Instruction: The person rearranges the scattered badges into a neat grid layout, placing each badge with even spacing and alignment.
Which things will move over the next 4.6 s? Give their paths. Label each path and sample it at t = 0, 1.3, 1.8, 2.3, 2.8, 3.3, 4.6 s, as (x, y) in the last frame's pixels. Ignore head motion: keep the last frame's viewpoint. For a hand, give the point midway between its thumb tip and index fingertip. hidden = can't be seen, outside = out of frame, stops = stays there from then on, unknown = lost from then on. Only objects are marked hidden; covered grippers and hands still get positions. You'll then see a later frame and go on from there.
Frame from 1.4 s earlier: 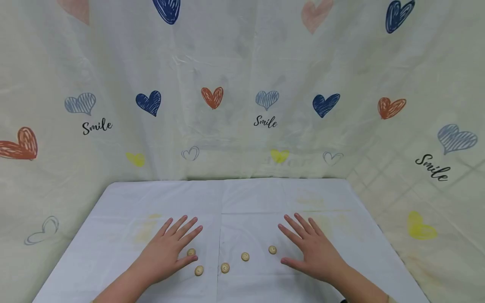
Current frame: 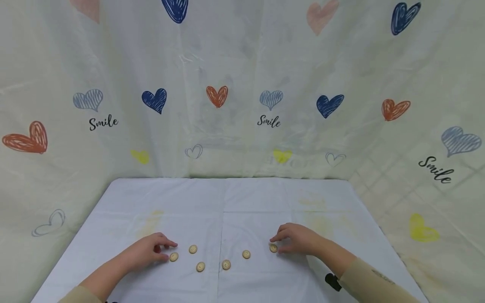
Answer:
round gold badge: (273, 247) (273, 247) (272, 241) (261, 229) (245, 219) (238, 218) (237, 217)
right hand: (281, 249) (279, 251) (278, 244) (267, 234) (250, 222) (244, 220) (256, 238)

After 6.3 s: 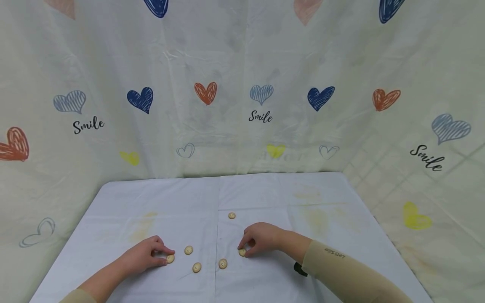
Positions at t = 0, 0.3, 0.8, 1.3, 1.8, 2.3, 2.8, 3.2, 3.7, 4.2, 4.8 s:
round gold badge: (242, 252) (243, 248) (248, 234) (251, 218) stops
right hand: (249, 254) (249, 250) (256, 237) (257, 220) (258, 217) (258, 216) (259, 215) (262, 225) (262, 236) (244, 249) (229, 265)

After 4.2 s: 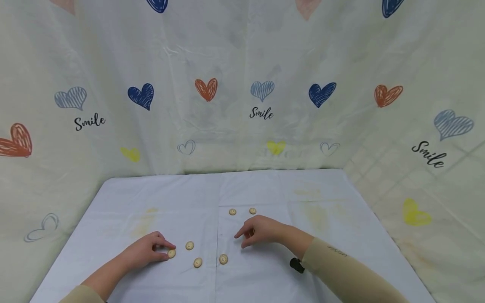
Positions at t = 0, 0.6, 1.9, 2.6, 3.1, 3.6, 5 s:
round gold badge: (224, 258) (224, 258) (227, 251) (254, 221) (267, 210) (269, 209) hidden
right hand: (245, 245) (230, 261) (233, 254) (260, 224) (273, 212) (276, 212) (251, 224)

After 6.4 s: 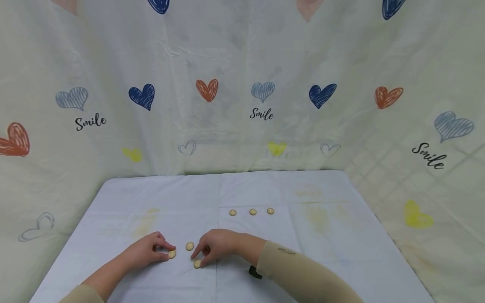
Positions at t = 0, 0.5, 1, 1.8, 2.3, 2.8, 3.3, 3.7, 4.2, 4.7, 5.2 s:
round gold badge: (197, 263) (197, 264) (198, 263) (215, 246) (258, 228) (272, 222) stops
right hand: (202, 264) (203, 266) (203, 267) (221, 249) (264, 231) (279, 225) (280, 224) (279, 223) (279, 220) (278, 219) (253, 226)

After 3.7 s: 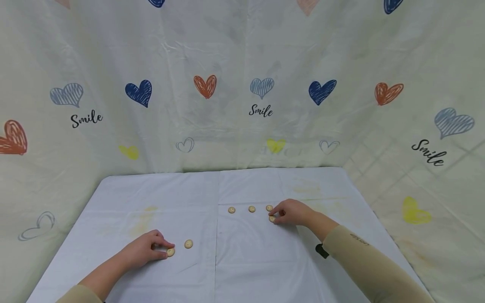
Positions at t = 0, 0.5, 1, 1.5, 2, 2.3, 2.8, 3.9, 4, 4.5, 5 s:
round gold badge: (189, 243) (189, 243) (189, 243) (189, 243) (189, 243) (189, 243) (189, 243) (192, 242) (194, 241) (221, 224) (255, 213)
right hand: (279, 220) (279, 217) (277, 217) (252, 223) (217, 234) (205, 239) (195, 245) (197, 245) (199, 243) (228, 226) (261, 216)

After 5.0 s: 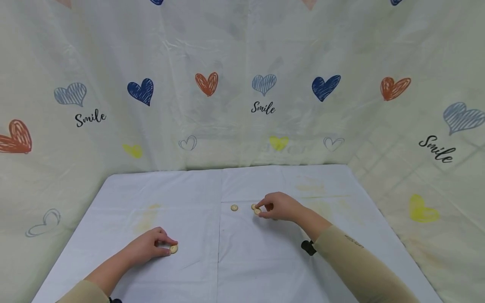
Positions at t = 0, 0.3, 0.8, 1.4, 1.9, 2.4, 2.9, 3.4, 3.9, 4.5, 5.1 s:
round gold badge: (174, 249) (174, 249) (174, 249) (174, 249) (174, 249) (174, 249) (173, 248) (173, 248) (176, 244) (206, 223) (227, 219)
right hand: (263, 214) (266, 214) (263, 219) (262, 217) (280, 212) (281, 217) stops

